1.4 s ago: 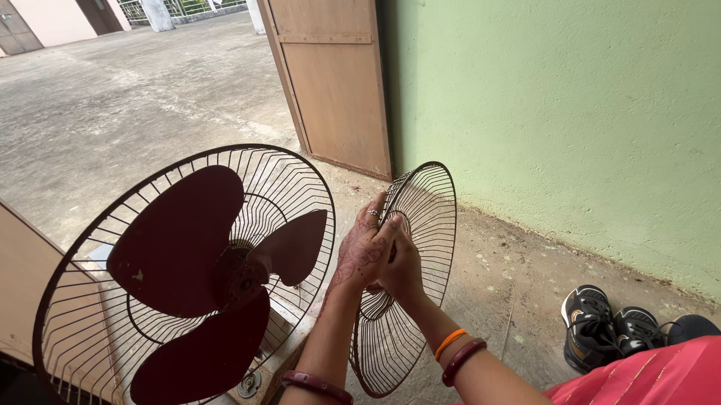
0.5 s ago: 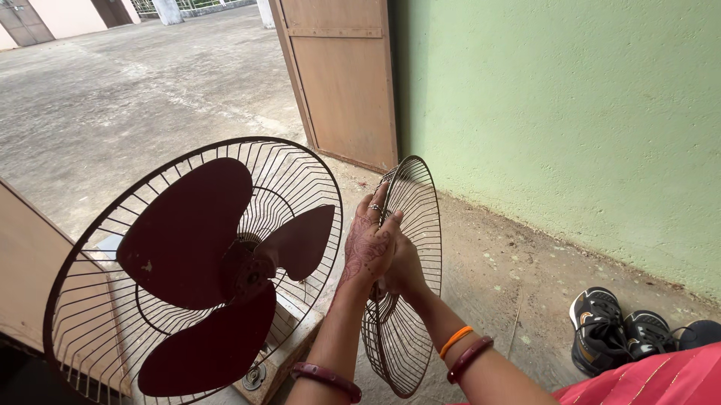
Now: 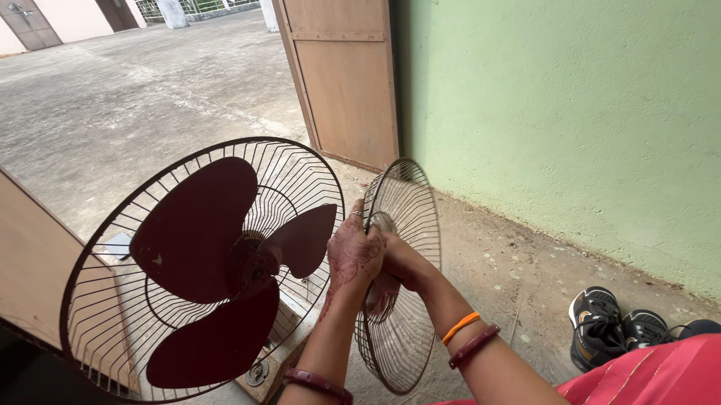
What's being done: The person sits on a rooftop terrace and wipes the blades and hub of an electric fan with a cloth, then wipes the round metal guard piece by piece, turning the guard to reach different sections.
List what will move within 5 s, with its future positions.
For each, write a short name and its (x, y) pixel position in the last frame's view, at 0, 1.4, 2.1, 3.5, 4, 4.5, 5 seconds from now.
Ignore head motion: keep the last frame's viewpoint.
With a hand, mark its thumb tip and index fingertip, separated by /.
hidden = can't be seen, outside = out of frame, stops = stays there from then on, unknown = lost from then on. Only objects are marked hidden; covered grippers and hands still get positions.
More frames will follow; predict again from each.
round wire fan guard: (397, 278) (383, 292) (393, 290) (397, 291) (380, 288) (378, 279) (386, 275)
crumpled beige and red cloth: (384, 287) (370, 292) (383, 281) hidden hidden (357, 285) hidden
left hand: (376, 223)/(357, 198) (390, 210)/(381, 182) (381, 217)/(380, 184) (399, 205)/(393, 183) (392, 201)/(390, 203) (391, 205)/(386, 190) (391, 204)/(390, 173)
right hand: (371, 234)/(363, 239) (358, 244)/(362, 238) (375, 219)/(361, 228) (369, 257)/(381, 244) (380, 282)/(381, 269) (365, 239)/(380, 198) (368, 251)/(374, 220)

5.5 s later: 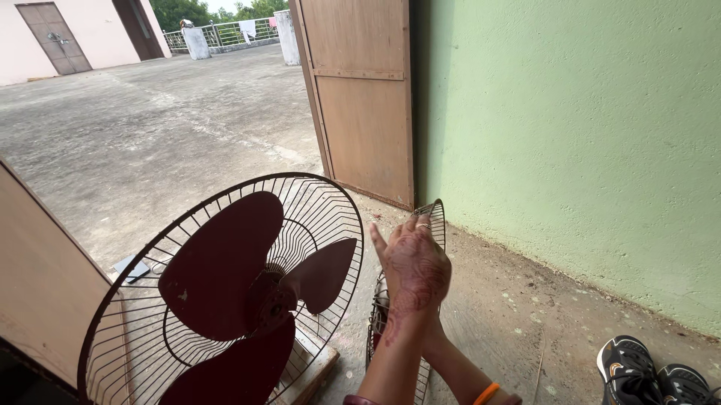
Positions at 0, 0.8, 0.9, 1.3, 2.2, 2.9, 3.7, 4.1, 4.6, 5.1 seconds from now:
round wire fan guard: (406, 317) (409, 315) (413, 313) (414, 313) (419, 304) (415, 309) (413, 306) (418, 308) (422, 301) (419, 296)
crumpled beige and red cloth: hidden hidden hidden (396, 317) (437, 249) (407, 317) (395, 321) (416, 335) (433, 283) (404, 317)
left hand: (425, 239)/(423, 220) (419, 258)/(432, 213) (428, 254)/(439, 210) (410, 237)/(407, 214) (429, 234)/(425, 211) (412, 243)/(399, 217) (408, 231)/(400, 217) (424, 259)/(403, 220) (434, 228)/(413, 206) (410, 226)/(392, 209)
right hand: (380, 288)/(391, 265) (408, 256)/(393, 256) (413, 254)/(403, 263) (385, 299)/(392, 286) (431, 240)/(426, 233) (388, 302)/(388, 278) (372, 313)/(374, 293) (403, 325)/(400, 300) (426, 258)/(421, 256) (388, 309)/(385, 295)

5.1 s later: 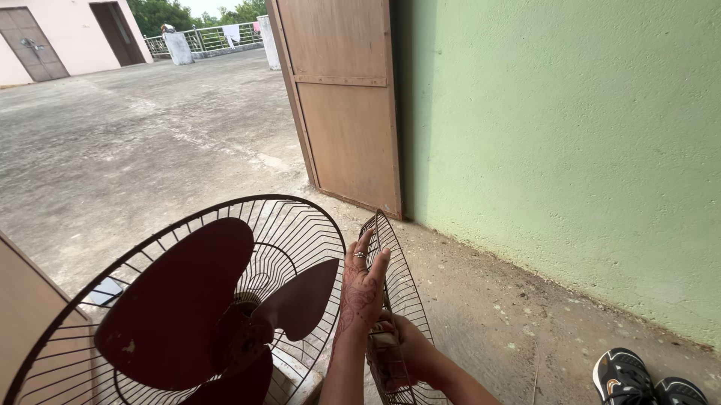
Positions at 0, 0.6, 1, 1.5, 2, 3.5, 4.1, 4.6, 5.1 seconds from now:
round wire fan guard: (400, 324) (391, 337) (398, 343) (376, 358) (389, 354) (407, 340) (395, 344) (391, 354) (378, 354)
crumpled beige and red cloth: (386, 343) (393, 343) (399, 300) (371, 338) (389, 313) (426, 265) (383, 348) (406, 291) (357, 351)
left hand: (388, 248)/(370, 227) (388, 270)/(362, 239) (410, 261)/(405, 242) (372, 272)/(347, 256) (392, 262)/(377, 237) (427, 259)/(420, 234) (397, 264)/(392, 239) (410, 275)/(396, 236) (364, 262)/(343, 245)
right hand: (369, 336)/(365, 319) (378, 315)/(364, 310) (401, 279)/(383, 285) (379, 338)/(379, 319) (382, 268)/(383, 276) (431, 261)/(412, 259) (375, 344)/(376, 324) (396, 262)/(392, 273) (336, 364)/(349, 339)

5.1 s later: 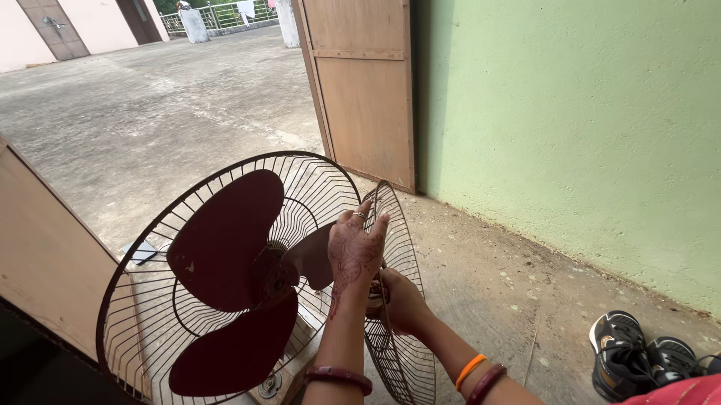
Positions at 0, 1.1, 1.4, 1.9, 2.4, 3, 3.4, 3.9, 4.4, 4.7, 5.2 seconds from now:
round wire fan guard: (397, 297) (425, 298) (431, 300) (433, 297) (437, 299) (437, 304) (432, 304) (442, 302) stops
crumpled beige and red cloth: (377, 297) (400, 284) (421, 294) (432, 240) (407, 283) (417, 293) (424, 299) (410, 289) (428, 294) (437, 255) (401, 321)
left hand: (386, 217)/(367, 203) (411, 212)/(408, 198) (403, 224)/(400, 206) (422, 215)/(418, 198) (420, 220)/(420, 204) (424, 225)/(423, 208) (412, 226)/(410, 208) (424, 226)/(420, 205) (427, 239)/(415, 208) (431, 217)/(426, 193) (401, 236)/(384, 210)
right hand: (358, 307)/(370, 287) (401, 288)/(399, 268) (413, 290)/(415, 282) (435, 227)/(431, 218) (401, 286)/(400, 262) (396, 252)/(406, 248) (430, 289)/(435, 274) (402, 301)/(409, 278) (417, 287)/(420, 277) (432, 231)/(431, 227) (410, 336)/(403, 324)

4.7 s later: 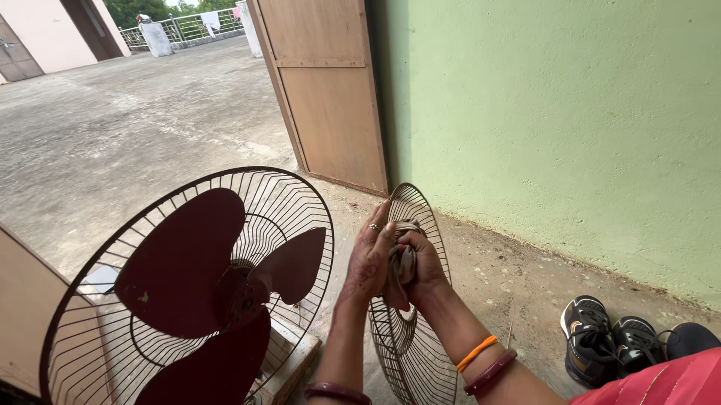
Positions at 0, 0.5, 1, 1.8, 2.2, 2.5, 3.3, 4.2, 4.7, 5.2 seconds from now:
round wire fan guard: (408, 301) (412, 299) (410, 307) (411, 297) (398, 301) (390, 302) (423, 285) (413, 293) (408, 295) (416, 289)
crumpled beige and red cloth: (402, 259) (374, 328) (394, 285) (396, 227) (369, 273) (357, 315) (458, 198) (404, 224) (434, 207) (394, 225)
left hand: (391, 222)/(386, 198) (366, 243)/(349, 217) (364, 222)/(357, 230) (399, 219)/(383, 203) (358, 224)/(350, 210) (349, 235)/(338, 213) (389, 270)/(418, 220) (389, 268)/(377, 218) (360, 276)/(378, 224) (360, 261)/(375, 238)
right hand: (395, 235)/(394, 231) (383, 343)/(376, 330) (385, 258)/(374, 257) (404, 216)/(375, 227) (355, 266)/(355, 264) (355, 317)/(353, 298) (464, 185)/(479, 175) (398, 212)/(405, 208) (448, 186)/(456, 184) (385, 221)/(398, 209)

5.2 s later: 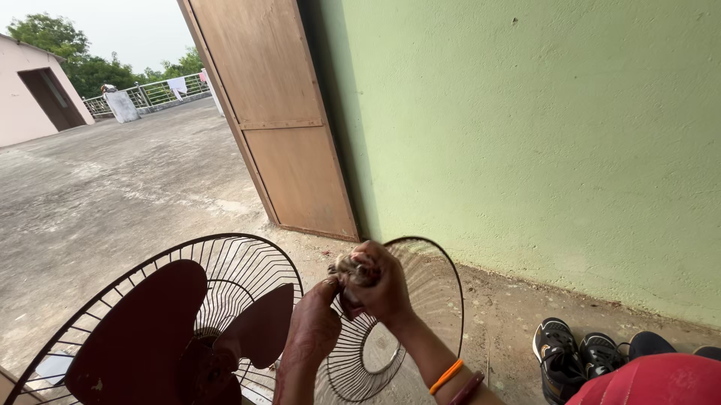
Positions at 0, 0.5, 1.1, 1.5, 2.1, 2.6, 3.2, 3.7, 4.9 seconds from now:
round wire fan guard: (385, 335) (401, 323) (398, 329) (394, 327) (405, 326) (409, 331) (390, 324) (383, 330) (384, 330)
crumpled beige and red cloth: (354, 276) (393, 259) (418, 234) (353, 263) (383, 254) (431, 252) (382, 277) (382, 259) (367, 265)
left hand: (329, 314)/(342, 289) (342, 306)/(363, 263) (335, 314)/(346, 269) (342, 313)/(353, 300) (351, 315)/(365, 277) (351, 332)/(372, 281) (342, 322)/(345, 268) (343, 311)/(366, 267) (334, 321)/(362, 268)
right hand: (345, 273)/(356, 261) (410, 238)/(414, 225) (433, 223)/(431, 213) (342, 269)/(350, 265) (367, 251)/(382, 249) (434, 219)/(440, 221) (380, 246)/(388, 243) (393, 231)/(399, 235) (359, 255)/(370, 261)

